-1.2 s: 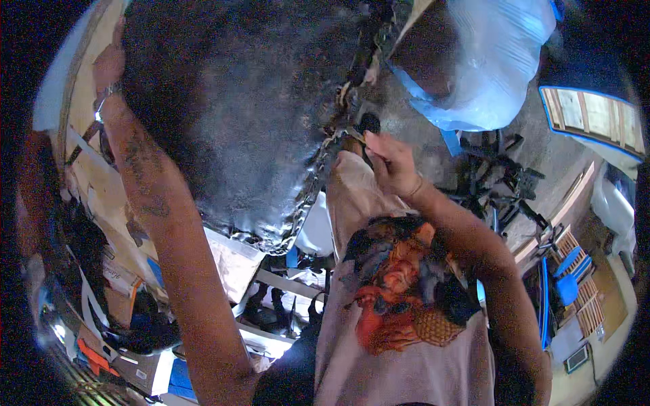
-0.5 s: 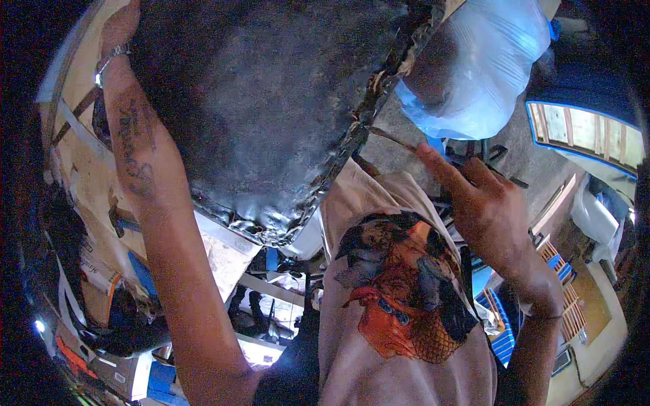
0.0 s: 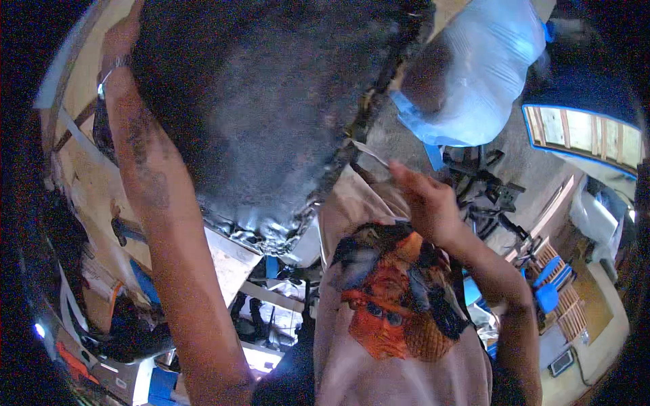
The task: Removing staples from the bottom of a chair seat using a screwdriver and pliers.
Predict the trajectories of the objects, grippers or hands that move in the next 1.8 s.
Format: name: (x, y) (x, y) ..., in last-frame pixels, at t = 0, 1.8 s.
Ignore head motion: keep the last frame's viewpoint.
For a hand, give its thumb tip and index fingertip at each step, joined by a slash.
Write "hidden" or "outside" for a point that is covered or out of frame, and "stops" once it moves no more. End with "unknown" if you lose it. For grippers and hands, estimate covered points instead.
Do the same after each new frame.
yellow and black screwdriver: (386, 163) (402, 166)
left hand: (157, 9)/outside (120, 12)/(116, 5)
right hand: (418, 186)/(403, 162) (440, 206)/(413, 173)

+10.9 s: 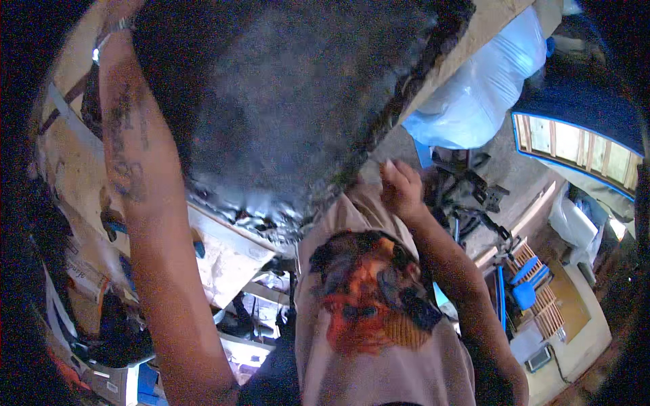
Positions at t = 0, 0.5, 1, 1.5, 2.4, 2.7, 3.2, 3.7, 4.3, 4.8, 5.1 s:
black chair seat: (279, 83) (265, 80) (319, 59) (263, 41) (258, 32) (261, 29) (266, 31) (262, 34) (288, 46) stops
yellow and black screwdriver: (384, 165) (399, 197) (428, 173) (507, 60) outside stops
red-handled pliers: hidden hidden hidden outside outside (486, 60) (461, 81) (438, 68) (436, 116) (450, 124) (449, 117)
left hand: (149, 2)/outside outside outside outside (393, 81)/(377, 83) (396, 67)/(375, 72) (393, 62)/(370, 72) (394, 62)/(367, 69) (262, 15)/(216, 1) (250, 15)/(212, 2) (245, 18)/(211, 7)
right hand: (378, 185)/(379, 165) (418, 208)/(403, 177) (425, 211)/(415, 180) (490, 79)/(490, 55) outside (480, 43)/(462, 40) (442, 65)/(451, 102) (422, 68)/(430, 91) (417, 121)/(413, 106) (451, 129)/(448, 145) (444, 101)/(448, 137)

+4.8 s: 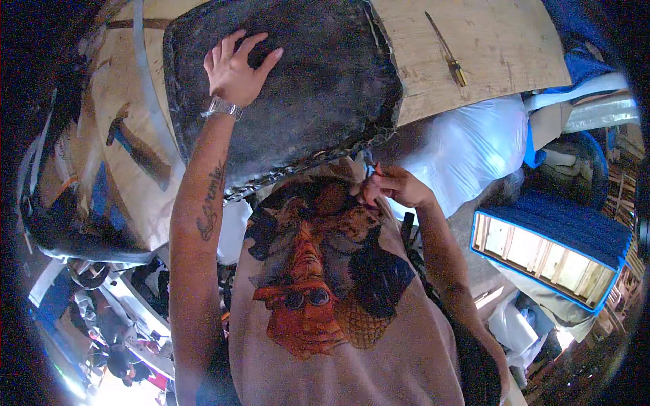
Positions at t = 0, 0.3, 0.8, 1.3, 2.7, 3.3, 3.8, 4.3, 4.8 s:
red-handled pliers: (372, 174) (371, 168) (367, 158) (384, 174) (391, 163) (375, 170) (360, 168) (371, 168) (372, 168)
left hand: (277, 54)/(263, 34) (274, 54)/(261, 36) (276, 52)/(261, 33) (273, 55)/(261, 36) (272, 51)/(261, 35) (273, 50)/(259, 27) (328, 144)/(320, 135) (329, 159)/(325, 150) (328, 166)/(329, 160)
right hand: (374, 179)/(371, 193) (376, 158)/(371, 186) (355, 154)/(363, 156) (379, 176)/(386, 177) (388, 156)/(396, 176) (376, 176)/(377, 177) (364, 171)/(354, 169) (369, 175)/(366, 176) (369, 176)/(366, 173)

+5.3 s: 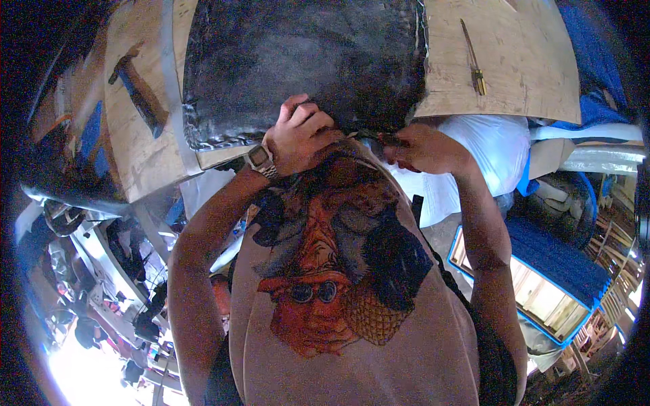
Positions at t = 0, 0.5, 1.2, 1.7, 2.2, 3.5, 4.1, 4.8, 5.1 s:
red-handled pliers: (391, 145) (384, 131) (368, 150) (390, 164) (351, 154) (349, 153) (336, 153) (321, 178) (316, 163)
left hand: (327, 145)/(336, 136) (325, 151)/(343, 138) (327, 148)/(339, 141) (318, 157)/(329, 147) (323, 128)/(319, 120) (304, 50)/(304, 43) (303, 44)/(301, 36) stops
right hand: (382, 154)/(397, 160) (384, 141)/(399, 140) (360, 153)/(366, 144) (381, 171)/(380, 170) (347, 160)/(345, 162) (330, 148)/(333, 150) (329, 149)/(327, 158) (315, 190)/(316, 184) (314, 167)/(313, 170)

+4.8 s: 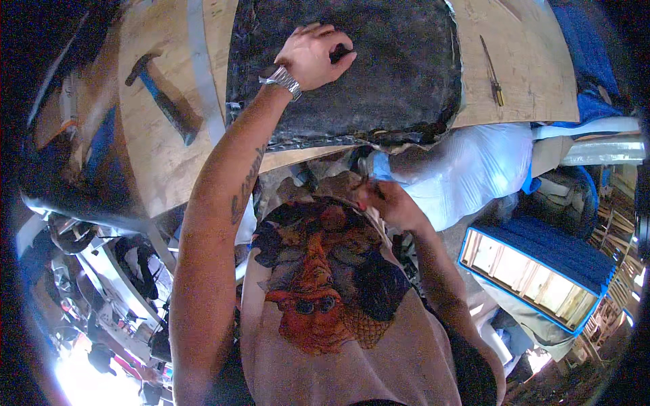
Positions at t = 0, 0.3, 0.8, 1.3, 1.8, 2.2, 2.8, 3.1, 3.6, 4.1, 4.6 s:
red-handled pliers: (367, 187) (358, 173) (365, 168) (363, 173) (365, 158) (361, 159) (359, 168) (351, 165) (356, 170) (353, 164) (339, 172)
right hand: (363, 198)/(360, 192) (358, 176)/(354, 179) (364, 161)/(360, 183) (352, 175)/(357, 175) (352, 161)/(355, 171) (347, 157)/(348, 163) (346, 177)/(346, 179) (343, 171)/(348, 183) (349, 166)/(356, 178) (347, 164)/(347, 185) (339, 169)/(333, 188)

